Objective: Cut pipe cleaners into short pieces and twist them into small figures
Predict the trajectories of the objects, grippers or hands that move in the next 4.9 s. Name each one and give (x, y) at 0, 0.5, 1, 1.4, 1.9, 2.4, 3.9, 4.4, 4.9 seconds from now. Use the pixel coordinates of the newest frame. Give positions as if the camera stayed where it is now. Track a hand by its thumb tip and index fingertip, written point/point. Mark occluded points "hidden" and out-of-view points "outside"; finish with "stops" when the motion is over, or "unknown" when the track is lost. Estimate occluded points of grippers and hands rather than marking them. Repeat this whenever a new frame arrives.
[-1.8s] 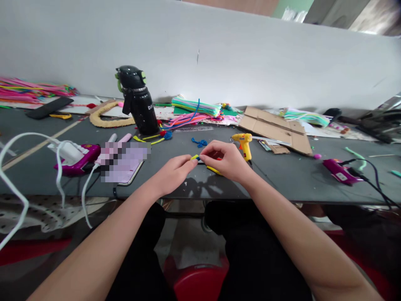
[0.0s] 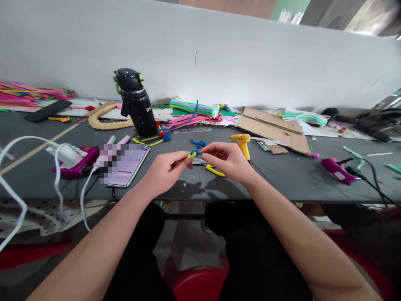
scissors with red and yellow handles: (207, 164) (205, 161) (210, 160) (215, 160) (208, 164) (207, 165) (211, 164) (208, 163) (207, 164)
yellow pipe cleaner with blue tip: (192, 155) (179, 153) (169, 154) (161, 157) (164, 161) stops
left hand: (193, 160)/(190, 169) (181, 157)/(178, 163) (170, 159)/(170, 160) (161, 158)/(160, 163) (162, 161)/(162, 166) (163, 162)/(164, 166) (164, 161)/(163, 166) (162, 159)/(160, 168) (164, 161)/(160, 169)
right hand: (202, 157)/(200, 157) (221, 171)/(220, 164) (222, 168)/(224, 163) (219, 170)/(229, 167) (216, 173)/(224, 170) (217, 174)/(224, 172) (216, 172)/(228, 169) (218, 171)/(222, 167) (217, 172)/(221, 168)

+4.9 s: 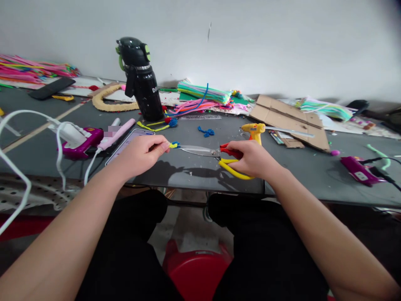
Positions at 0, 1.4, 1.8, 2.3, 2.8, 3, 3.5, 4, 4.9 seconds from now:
right hand: (227, 163)/(231, 158) (228, 163)/(232, 160) (229, 162)/(237, 160) (229, 160)/(235, 155) (228, 158)/(228, 150) (229, 159)/(227, 151) (230, 160)/(225, 152) (229, 159)/(231, 156) (228, 158)/(226, 152)

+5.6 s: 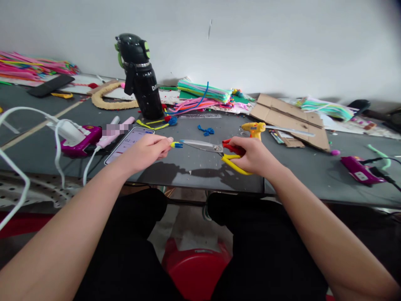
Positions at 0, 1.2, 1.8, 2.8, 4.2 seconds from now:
right hand: (229, 159)/(234, 155) (230, 160)/(232, 157) (231, 161)/(232, 157) (227, 155)/(227, 149) (227, 156)/(225, 150)

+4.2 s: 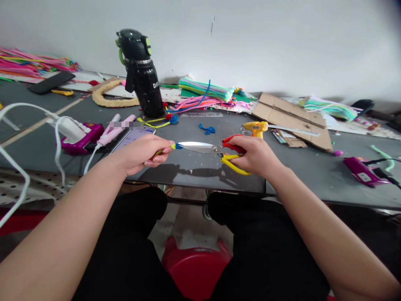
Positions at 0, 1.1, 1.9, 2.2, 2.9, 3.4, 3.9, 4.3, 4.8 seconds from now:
yellow pipe cleaner with blue tip: (174, 146) (181, 142) (198, 149) (198, 150) (194, 146) (195, 149) (196, 148) (190, 153) (187, 159)
left hand: (176, 143)/(163, 154) (182, 138)/(175, 154) (197, 146)/(187, 161) (196, 146)/(184, 161) (192, 144)/(180, 160) (195, 143)/(184, 162) (195, 147)/(185, 162) (196, 141)/(195, 147) (129, 139)/(122, 143)
right hand: (228, 156)/(226, 149) (228, 155)/(227, 149) (201, 154)/(199, 149) (201, 161)/(196, 142) (201, 163)/(197, 140) (197, 155)/(194, 150) (202, 149)/(195, 145) (193, 159)/(193, 152) (195, 151)/(194, 151)

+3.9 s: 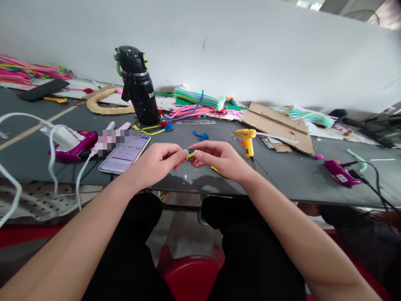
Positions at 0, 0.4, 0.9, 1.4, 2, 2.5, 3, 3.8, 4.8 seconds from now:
scissors with red and yellow handles: (212, 165) (212, 165) (212, 165) (212, 165) (212, 165) (212, 165) (212, 165) (215, 159) (215, 151)
yellow pipe cleaner with blue tip: (190, 155) (184, 160) (181, 165) (157, 140) stops
short blue pipe cleaner piece: hidden hidden hidden hidden hidden (199, 136) (197, 134) (193, 141) (182, 143)
left hand: (188, 154)/(180, 167) (190, 148)/(189, 154) (130, 148)/(123, 152) unknown
right hand: (195, 156)/(189, 151) (187, 165)/(187, 158) (189, 158)/(188, 157) (165, 129)/(175, 135) (208, 147)/(213, 154) (203, 140)/(201, 138) (201, 142)/(201, 142) (223, 171)/(225, 162) (217, 161)/(222, 157)

